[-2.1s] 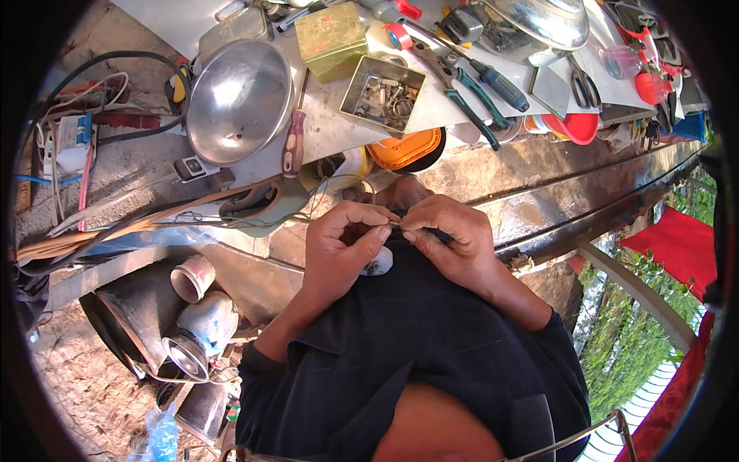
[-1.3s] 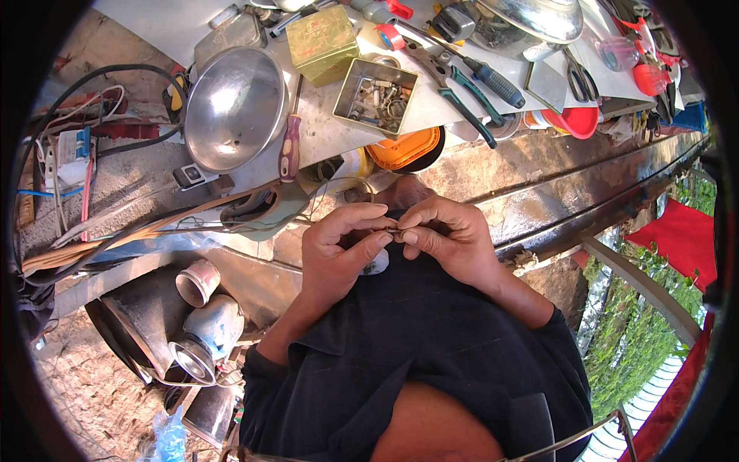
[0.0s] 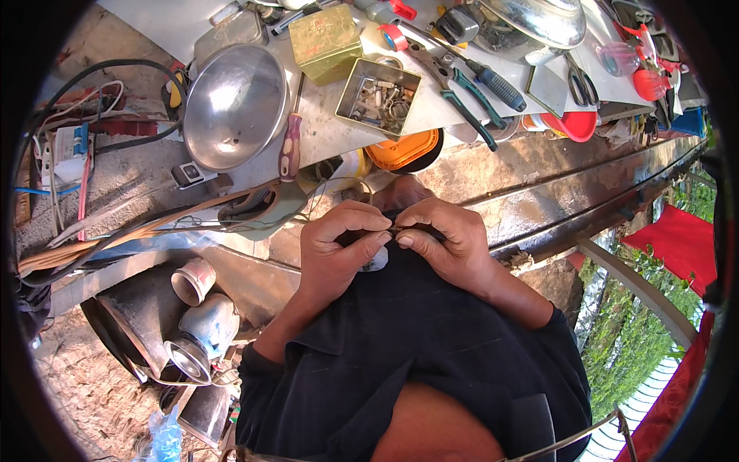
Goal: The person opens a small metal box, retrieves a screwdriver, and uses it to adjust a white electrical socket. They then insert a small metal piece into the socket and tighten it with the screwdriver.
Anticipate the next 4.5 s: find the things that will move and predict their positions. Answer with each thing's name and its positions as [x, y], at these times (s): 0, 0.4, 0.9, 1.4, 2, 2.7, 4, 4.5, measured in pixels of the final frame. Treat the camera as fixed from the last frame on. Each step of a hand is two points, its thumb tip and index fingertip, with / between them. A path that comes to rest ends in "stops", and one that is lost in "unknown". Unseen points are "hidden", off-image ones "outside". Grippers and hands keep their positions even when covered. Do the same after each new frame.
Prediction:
white round electrical socket: [375, 259] [379, 262] [380, 265] [380, 265] [385, 255] [380, 242] stops
small metal piece: [393, 230] [392, 234] [392, 238] [395, 235] [399, 228] [390, 214] [388, 213] [390, 235]
left hand: [385, 239]/[384, 225] [385, 241]/[385, 230] [388, 247]/[388, 235] [388, 245]/[387, 233] [394, 237]/[392, 226] [384, 220]/[379, 203] [381, 197]/[387, 185] [366, 224]/[379, 194]
right hand: [401, 236]/[402, 226] [393, 240]/[397, 233] [395, 238]/[400, 239] [396, 242]/[405, 238] [402, 224]/[405, 233] [393, 222]/[395, 205] [394, 220]/[395, 202] [396, 241]/[400, 227]

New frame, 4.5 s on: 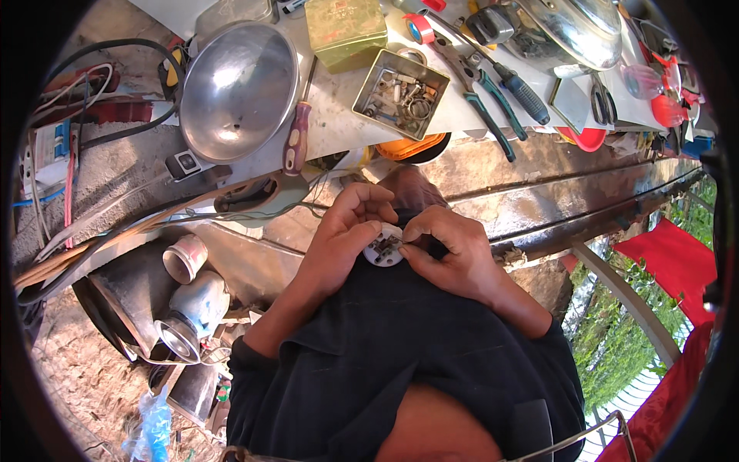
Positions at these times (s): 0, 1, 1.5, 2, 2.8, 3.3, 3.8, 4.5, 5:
white round electrical socket: [385, 245] [387, 255] [393, 252] [395, 243] [389, 260] [393, 258] [375, 250] [224, 258] [148, 324]
long screwdriver with blue-gray handle: [501, 70] [501, 70] [501, 70] [501, 70] [501, 70] [501, 70] [501, 70] [506, 71] [558, 273]
left hand: [374, 227]/[389, 195] [381, 252]/[393, 205] [386, 257]/[391, 229] [390, 257]/[389, 228] [385, 268]/[376, 278] [383, 271]/[375, 252] [362, 261]/[365, 233] [211, 286]/[191, 251] [148, 339]/[125, 319]
right hand: [404, 248]/[411, 236] [400, 252]/[402, 240] [408, 246]/[415, 236] [407, 248]/[419, 239] [394, 271]/[412, 267] [398, 272]/[415, 259] [463, 204]/[472, 178] [528, 95]/[531, 71] [530, 273]/[546, 208]

